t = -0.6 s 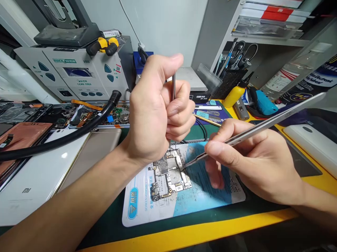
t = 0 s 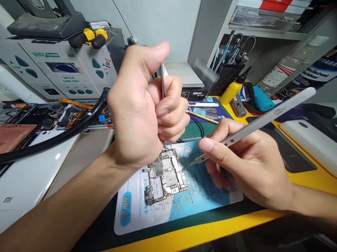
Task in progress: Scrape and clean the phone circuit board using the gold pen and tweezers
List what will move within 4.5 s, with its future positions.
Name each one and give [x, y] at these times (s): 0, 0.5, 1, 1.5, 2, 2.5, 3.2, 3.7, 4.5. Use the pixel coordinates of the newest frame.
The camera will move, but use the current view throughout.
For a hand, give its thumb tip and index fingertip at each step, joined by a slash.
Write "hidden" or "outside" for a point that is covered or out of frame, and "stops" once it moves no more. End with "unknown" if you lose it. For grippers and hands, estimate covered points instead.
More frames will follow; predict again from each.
metal tweezers: [163, 97] [165, 106] [164, 108] [164, 106] [164, 106] [164, 107] [167, 110] stops
left hand: [140, 43]/[153, 106] [136, 20]/[155, 118] [136, 43]/[157, 117] [157, 41]/[158, 117] [148, 49]/[155, 119] [156, 49]/[155, 121] [142, 52]/[157, 121] [146, 47]/[156, 121] [160, 46]/[157, 122]
right hand: [188, 148]/[221, 159] [190, 149]/[218, 160] [192, 148]/[218, 158] [193, 153]/[220, 157] [193, 147]/[217, 156] [188, 157]/[216, 159] [189, 155]/[217, 160] [188, 158]/[216, 159] [190, 153]/[215, 158]

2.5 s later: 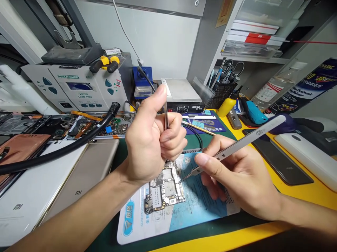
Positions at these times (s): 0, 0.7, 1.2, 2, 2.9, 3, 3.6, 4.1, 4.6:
silver scalpel: [234, 147] [222, 147] [221, 146] [221, 146] [222, 144] [222, 144] [220, 144] [288, 89] [202, 128]
left hand: [161, 82]/[159, 136] [149, 82]/[161, 136] [153, 79]/[159, 136] [164, 80]/[161, 137] [163, 75]/[160, 138] [161, 72]/[159, 138] [163, 72]/[161, 139] [180, 75]/[163, 141] [188, 76]/[165, 142]
right hand: [186, 168]/[211, 170] [187, 166]/[212, 171] [186, 168]/[210, 170] [188, 164]/[210, 169] [186, 163]/[211, 169] [187, 163]/[211, 169] [187, 162]/[211, 167] [218, 102]/[215, 116] [201, 130]/[201, 131]

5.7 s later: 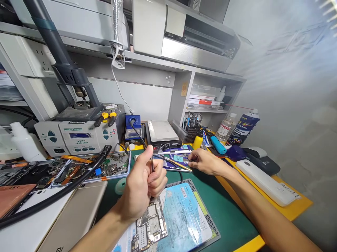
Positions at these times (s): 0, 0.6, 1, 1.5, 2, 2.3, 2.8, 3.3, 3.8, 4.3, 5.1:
small razor blade: hidden hidden [186, 161] [186, 159] [184, 164] [183, 175] [170, 210] [168, 215] stops
left hand: [157, 144]/[148, 180] [156, 143]/[148, 179] [154, 144]/[147, 180] [154, 142]/[148, 179] [158, 143]/[149, 180] [157, 143]/[148, 179] [152, 140]/[148, 178] [150, 137]/[149, 177] [152, 138]/[149, 178] [152, 137]/[149, 178] [154, 139]/[148, 177]
right hand: [188, 164]/[188, 159] [179, 164]/[177, 156] [185, 163]/[184, 157] [184, 159]/[183, 157] [185, 162]/[181, 161] [183, 175]/[178, 174] [169, 205]/[172, 218] [170, 211]/[169, 221] [169, 214]/[173, 227] [171, 213]/[170, 226] [172, 214]/[166, 221]

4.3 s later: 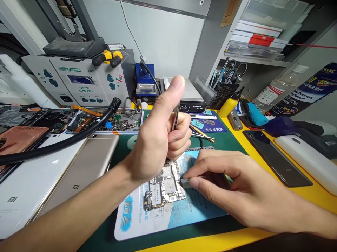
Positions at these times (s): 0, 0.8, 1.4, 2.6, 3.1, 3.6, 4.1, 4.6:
small razor blade: [186, 183] [186, 182] [187, 182] [189, 174] [189, 174] [186, 173] stops
left hand: [177, 58]/[167, 135] [178, 73]/[166, 134] [172, 56]/[167, 136] [184, 74]/[168, 135] [181, 79]/[169, 136] [183, 80]/[168, 134] [184, 78]/[168, 134] [185, 76]/[167, 134]
right hand: [192, 180]/[189, 193] [193, 182]/[185, 187] [193, 181]/[185, 188] [192, 174]/[187, 182] [191, 172]/[187, 179] [190, 174]/[186, 181] stops

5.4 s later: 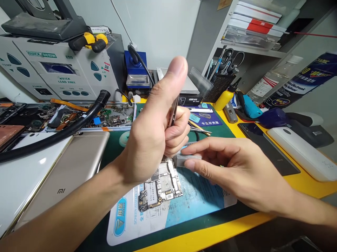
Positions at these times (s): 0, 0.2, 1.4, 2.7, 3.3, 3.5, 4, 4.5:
small razor blade: [184, 161] [183, 160] [180, 167] [180, 166] [180, 161] [179, 162] stops
left hand: [182, 62]/[163, 130] [182, 59]/[165, 128] [184, 50]/[164, 129] [185, 22]/[162, 128] [184, 60]/[174, 130] [189, 54]/[174, 130] [181, 63]/[175, 130] [177, 71]/[171, 136]
right hand: [181, 164]/[179, 161] [184, 160]/[177, 160] [182, 163]/[180, 165] [184, 170]/[184, 169] [182, 167]/[184, 161] [182, 169]/[184, 162] [180, 169]/[182, 165] [181, 169]/[182, 164]

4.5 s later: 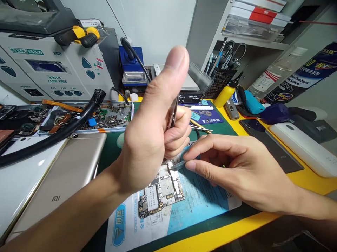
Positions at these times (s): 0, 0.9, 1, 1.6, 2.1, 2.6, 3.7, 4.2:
left hand: [175, 65]/[171, 139] [180, 61]/[171, 136] [180, 63]/[172, 137] [184, 57]/[170, 134] [182, 55]/[165, 131] [182, 59]/[172, 135] [174, 69]/[175, 138] [174, 66]/[170, 139]

